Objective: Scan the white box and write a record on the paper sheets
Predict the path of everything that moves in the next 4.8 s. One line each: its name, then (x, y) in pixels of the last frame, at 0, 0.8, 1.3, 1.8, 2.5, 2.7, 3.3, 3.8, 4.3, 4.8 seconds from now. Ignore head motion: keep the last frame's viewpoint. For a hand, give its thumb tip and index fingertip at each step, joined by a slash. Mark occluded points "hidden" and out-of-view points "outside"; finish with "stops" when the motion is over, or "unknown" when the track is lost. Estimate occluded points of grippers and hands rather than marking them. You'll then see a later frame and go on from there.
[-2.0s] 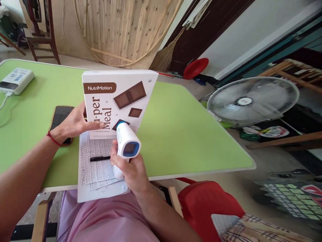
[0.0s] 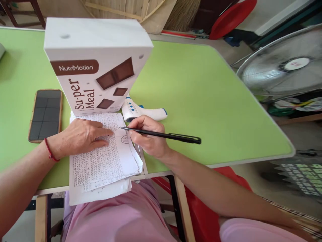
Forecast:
black pen: (161, 135) (154, 136) (154, 137) (154, 137) (156, 136) (157, 136) (156, 137) (157, 134) (160, 135) (156, 135)
right hand: (127, 133)/(129, 131) (123, 133)/(128, 139) (124, 133)/(128, 139) (125, 133)/(129, 138) (127, 132)/(131, 138) (128, 131)/(131, 136) (126, 133)/(131, 137) (128, 131)/(134, 136) (129, 132)/(135, 137) (127, 132)/(132, 136)

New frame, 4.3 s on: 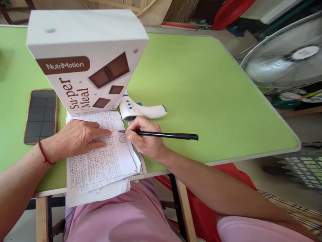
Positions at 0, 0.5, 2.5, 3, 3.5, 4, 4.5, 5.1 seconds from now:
white NutriMotion box: (89, 65) (89, 65) hidden (96, 83) (100, 91) stops
white and blue handheld scanner (infrared thermometer): (141, 110) (141, 110) (141, 110) (141, 114) (200, 95) (124, 143) (118, 144) (115, 144)
black pen: (158, 134) (154, 135) (105, 149) (97, 156) stops
right hand: (127, 131)/(132, 136) (125, 131)/(130, 136) (115, 143)/(114, 139) (140, 121)/(135, 109) (157, 120)/(164, 102) (112, 153)/(111, 150) (106, 150)/(107, 137) (102, 150)/(104, 146)

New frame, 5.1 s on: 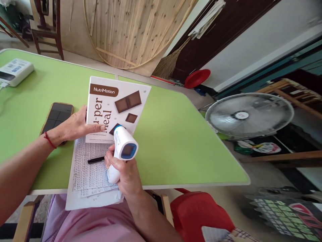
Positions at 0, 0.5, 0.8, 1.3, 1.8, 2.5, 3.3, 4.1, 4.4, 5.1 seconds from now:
white NutriMotion box: (115, 110) (115, 111) (115, 110) (115, 111) (117, 111) (110, 97) (108, 97) stops
white and blue handheld scanner (infrared thermometer): (121, 151) (120, 151) (120, 151) (121, 151) (154, 136) (134, 130) (141, 129) stops
black pen: (100, 159) (100, 159) (100, 159) (100, 159) (100, 159) (100, 159) (116, 147) (149, 152) (147, 152) (146, 154)
left hand: (107, 129)/(106, 115) (107, 129)/(106, 115) (107, 129)/(106, 115) (105, 129)/(101, 113) (106, 129)/(103, 117) (101, 117)/(91, 97) (95, 109)/(77, 83) (109, 157)/(111, 148) stops
right hand: (108, 155)/(109, 154) (107, 155)/(108, 156) (107, 156)/(108, 154) (106, 157)/(108, 151) (139, 149)/(140, 147) (134, 136)/(132, 127) (124, 150)/(124, 152) (124, 149)/(128, 153) stops

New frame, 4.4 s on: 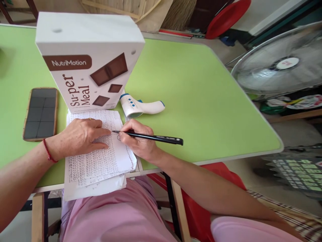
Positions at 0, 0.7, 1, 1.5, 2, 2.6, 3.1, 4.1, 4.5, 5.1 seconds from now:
black pen: (148, 136) (147, 139) (148, 138) (148, 138) (149, 137) (151, 137) (151, 137) (150, 136) (150, 136) (132, 178)
right hand: (121, 133)/(125, 138) (120, 134)/(125, 139) (121, 133)/(126, 138) (122, 133)/(126, 138) (122, 132)/(127, 137) (123, 132)/(127, 137) (124, 132)/(129, 137) (123, 132)/(127, 137) (123, 131)/(127, 137) (107, 178)/(105, 160)

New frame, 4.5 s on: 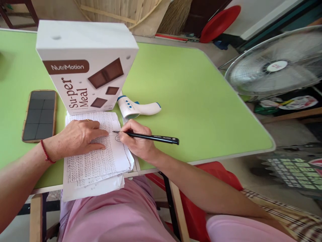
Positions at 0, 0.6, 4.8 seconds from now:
white NutriMotion box: (88, 69) hidden (95, 73)
black pen: (146, 136) (129, 174) (119, 141)
right hand: (121, 132)/(125, 137) (105, 178)/(103, 160) (134, 131)/(125, 127)

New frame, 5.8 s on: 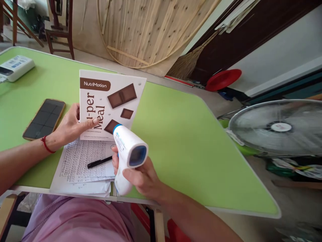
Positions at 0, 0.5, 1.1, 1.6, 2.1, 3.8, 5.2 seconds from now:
white NutriMotion box: (109, 106) (110, 106) (110, 106) (110, 105) (110, 105) (102, 94) (102, 94)
white and blue handheld scanner (infrared thermometer): (127, 156) (116, 150) (116, 150) (116, 150) (117, 150) (135, 130) (135, 130)
black pen: (105, 161) (105, 161) (105, 161) (105, 161) (105, 161) (109, 158) (143, 152)
left hand: (100, 122)/(95, 110) (103, 129)/(100, 114) (103, 129)/(101, 114) (102, 130)/(100, 113) (102, 129)/(98, 112) (91, 126)/(85, 109) (102, 154)/(107, 146)
right hand: (119, 171)/(116, 163) (108, 162)/(111, 159) (108, 162)/(113, 159) (109, 163)/(113, 159) (109, 163)/(114, 158) (120, 154)/(115, 154) (116, 145)/(120, 150)

